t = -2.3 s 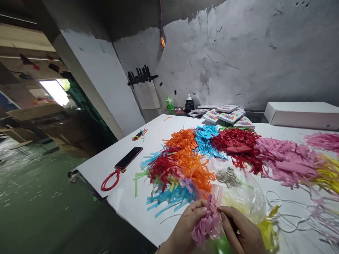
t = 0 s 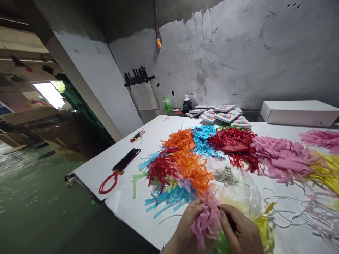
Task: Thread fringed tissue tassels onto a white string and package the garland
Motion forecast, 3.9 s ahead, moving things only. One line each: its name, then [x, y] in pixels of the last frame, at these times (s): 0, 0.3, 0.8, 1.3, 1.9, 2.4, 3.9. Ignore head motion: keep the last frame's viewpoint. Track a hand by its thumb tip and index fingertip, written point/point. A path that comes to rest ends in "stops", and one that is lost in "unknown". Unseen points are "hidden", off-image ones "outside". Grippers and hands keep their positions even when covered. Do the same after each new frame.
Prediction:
pink tissue tassel: [207, 222] [206, 222] [204, 224] [206, 223] [204, 223] [203, 228] [211, 244]
left hand: [207, 205]/[209, 208] [207, 207]/[209, 208] [207, 208]/[209, 208] [207, 208]/[209, 208] [207, 209]/[207, 211] [206, 210]/[207, 215] [217, 219]/[217, 228]
right hand: [221, 215]/[216, 211] [220, 215]/[216, 211] [220, 216]/[216, 212] [220, 217]/[216, 212] [220, 217]/[216, 213] [218, 217]/[214, 216] [214, 218]/[211, 220]

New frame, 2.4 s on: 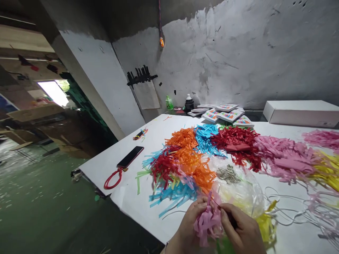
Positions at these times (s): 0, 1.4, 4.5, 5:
pink tissue tassel: [208, 221] [215, 235] [224, 247] [224, 247]
red tissue tassel: [164, 167] [164, 167] [218, 217] [216, 221]
white string: [287, 210] [290, 211] [297, 214] [301, 216]
left hand: [210, 205]/[211, 210] [220, 215]/[220, 223] [212, 204]/[215, 207] [219, 201]/[223, 207]
right hand: [222, 213]/[218, 211] [217, 213]/[215, 215] [238, 210]/[232, 212] [237, 211]/[231, 211]

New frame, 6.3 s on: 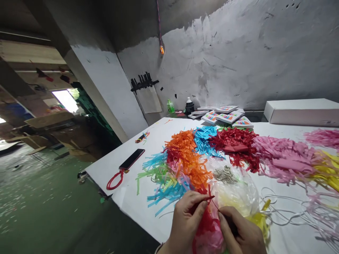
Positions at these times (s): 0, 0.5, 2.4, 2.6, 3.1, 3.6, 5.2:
red tissue tassel: [206, 219] [205, 216] hidden hidden hidden hidden [304, 172]
blue tissue tassel: [169, 192] [169, 192] [169, 192] [169, 192] [192, 198] [196, 208] [200, 228]
white string: [284, 211] [282, 210] [193, 198] [194, 194] [200, 205] [202, 193] [205, 207]
left hand: [207, 201]/[211, 198] [203, 202]/[207, 199] [181, 194]/[183, 200] [191, 195]/[193, 193] [174, 198]/[183, 203] [181, 200]/[188, 190] [204, 208]/[201, 203]

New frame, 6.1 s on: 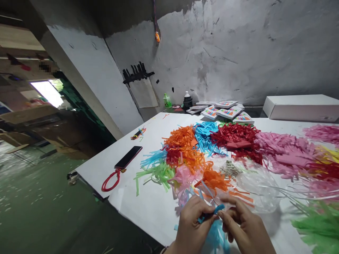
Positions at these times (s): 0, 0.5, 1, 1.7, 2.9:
blue tissue tassel: [215, 231] [211, 233] [239, 222] [280, 206] [280, 206]
orange tissue tassel: [216, 181] [216, 181] [216, 181] [223, 179] [203, 217]
white string: [217, 206] [217, 214] [212, 198] [237, 180] [231, 207]
left hand: [217, 213]/[214, 216] [215, 212]/[215, 217] [199, 190]/[199, 196] [212, 181]/[216, 180] [207, 194]/[208, 195]
right hand: [219, 211]/[216, 208] [217, 221]/[215, 227] unknown

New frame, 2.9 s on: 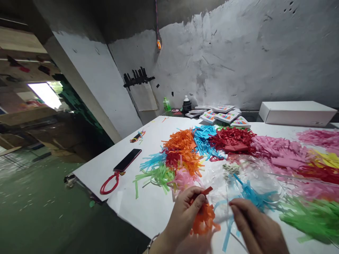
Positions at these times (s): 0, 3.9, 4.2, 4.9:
orange tissue tassel: [203, 216] [291, 200] stops
green tissue tassel: [160, 176] [175, 184] [185, 200] [214, 248]
white string: [228, 205] hidden [204, 202] [220, 215]
left hand: [206, 194]/[207, 195] [172, 192]/[179, 183] [188, 223]/[205, 218] [208, 222]/[211, 217]

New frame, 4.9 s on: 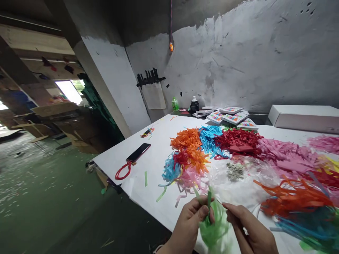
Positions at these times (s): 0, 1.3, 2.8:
green tissue tassel: [213, 224] [207, 233] [209, 230]
white string: [220, 202] [222, 211] [218, 211]
left hand: [209, 206]/[212, 204] [208, 205]/[206, 208] [210, 205]/[207, 208]
right hand: [229, 220]/[222, 209] [229, 223]/[222, 217] [223, 221]/[219, 225]

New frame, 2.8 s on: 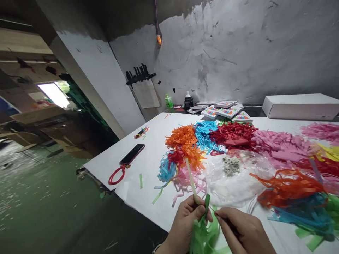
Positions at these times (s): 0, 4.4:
green tissue tassel: [206, 231] [195, 206]
white string: [213, 210] [213, 169]
left hand: [205, 205]/[203, 207] [176, 154]/[173, 148]
right hand: [219, 221]/[215, 225] [214, 172]/[212, 178]

